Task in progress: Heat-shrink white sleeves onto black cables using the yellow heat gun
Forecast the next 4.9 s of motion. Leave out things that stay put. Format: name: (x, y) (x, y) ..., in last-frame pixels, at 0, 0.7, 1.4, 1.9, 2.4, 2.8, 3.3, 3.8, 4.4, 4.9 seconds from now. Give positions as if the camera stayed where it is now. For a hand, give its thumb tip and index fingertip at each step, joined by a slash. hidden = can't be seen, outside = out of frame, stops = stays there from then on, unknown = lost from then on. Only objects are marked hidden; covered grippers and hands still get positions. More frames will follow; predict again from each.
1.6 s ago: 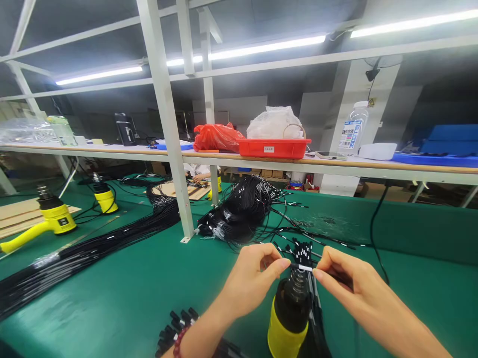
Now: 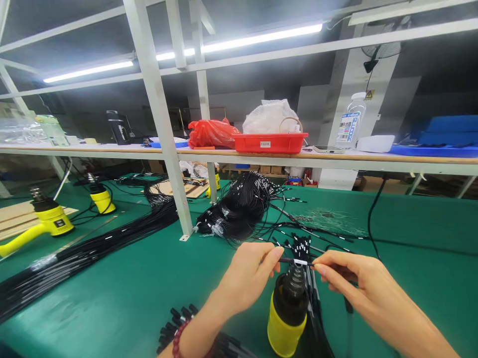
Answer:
black cable with white sleeve: hidden hidden hidden hidden hidden hidden (269, 327) (314, 281) (306, 278) (309, 280)
left hand: (281, 248)/(278, 275) (280, 245)/(271, 277) (283, 250)/(278, 266) (281, 246)/(274, 271) (231, 298)/(238, 292) (201, 324)/(202, 325) (254, 302)/(240, 316) (287, 278)/(273, 293) (284, 268)/(281, 281) unknown
right hand: (312, 265)/(315, 283) (312, 260)/(327, 290) (312, 262)/(321, 285) (312, 261)/(325, 288) unknown

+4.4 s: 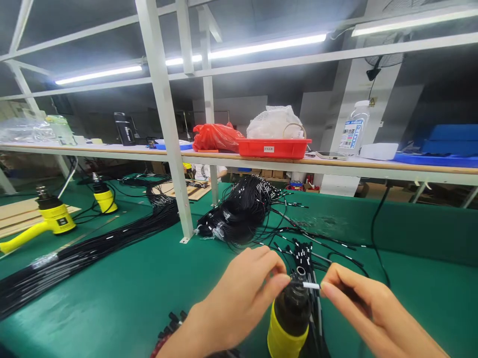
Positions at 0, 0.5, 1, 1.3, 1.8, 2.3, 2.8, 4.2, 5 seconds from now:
black cable with white sleeve: (311, 285) (313, 288) (315, 291) (307, 272) (303, 266) stops

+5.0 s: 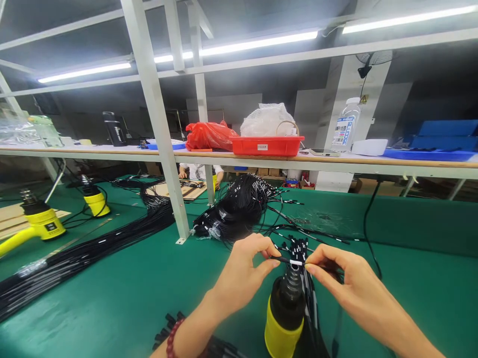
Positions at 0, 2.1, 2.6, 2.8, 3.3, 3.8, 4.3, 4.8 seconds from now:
black cable with white sleeve: hidden hidden (220, 318) (271, 339) (304, 283) (299, 271) (297, 265) (298, 264)
left hand: (277, 261)/(279, 263) (199, 342)/(197, 338) (203, 300)/(199, 302) (262, 305)/(250, 327) (282, 284)/(273, 296) (279, 257)/(271, 283) (280, 257)/(277, 268) (279, 260)/(279, 264)

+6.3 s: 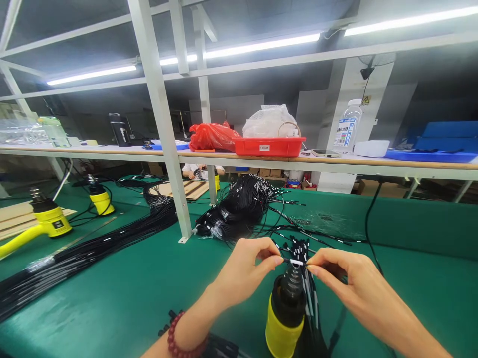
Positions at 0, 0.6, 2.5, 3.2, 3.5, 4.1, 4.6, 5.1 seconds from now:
black cable with white sleeve: hidden hidden hidden (312, 310) (303, 278) (299, 262) stops
left hand: (282, 257)/(282, 268) (283, 256)/(279, 267) (194, 318)/(197, 325) (303, 299)/(293, 304) (284, 278)/(275, 287) (284, 254)/(272, 273) (286, 257)/(276, 268) (283, 252)/(276, 268)
right hand: (308, 263)/(311, 281) (306, 262)/(315, 284) (341, 275)/(335, 268) unknown

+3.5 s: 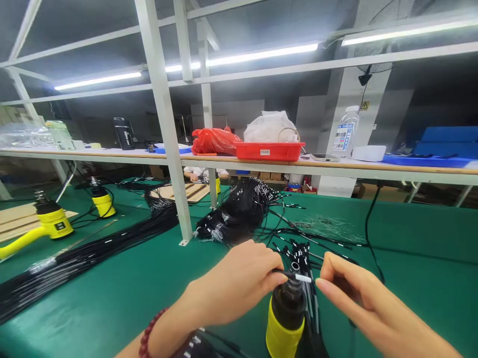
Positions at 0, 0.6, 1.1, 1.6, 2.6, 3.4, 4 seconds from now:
black cable with white sleeve: (302, 278) (299, 263) (298, 263) stops
left hand: (284, 278)/(276, 287) (284, 255)/(272, 274) (286, 258)/(276, 269) (283, 253)/(276, 269) (281, 260)/(275, 264) (284, 261)/(281, 263) (283, 257)/(277, 264)
right hand: (317, 277)/(333, 302) (308, 259)/(325, 277) (305, 260)/(323, 277) (309, 261)/(318, 282) (308, 263)/(313, 280) (310, 263)/(312, 277) (309, 263)/(317, 281)

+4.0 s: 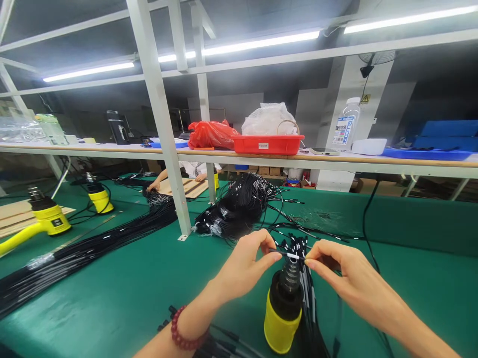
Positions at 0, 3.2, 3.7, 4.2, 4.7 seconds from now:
yellow heat gun: (283, 309) hidden (252, 292) (238, 292) (242, 287)
right hand: (306, 256)/(314, 274) (304, 289)/(310, 274) (294, 288)/(291, 281) (298, 299)/(291, 291) (271, 322)/(267, 301)

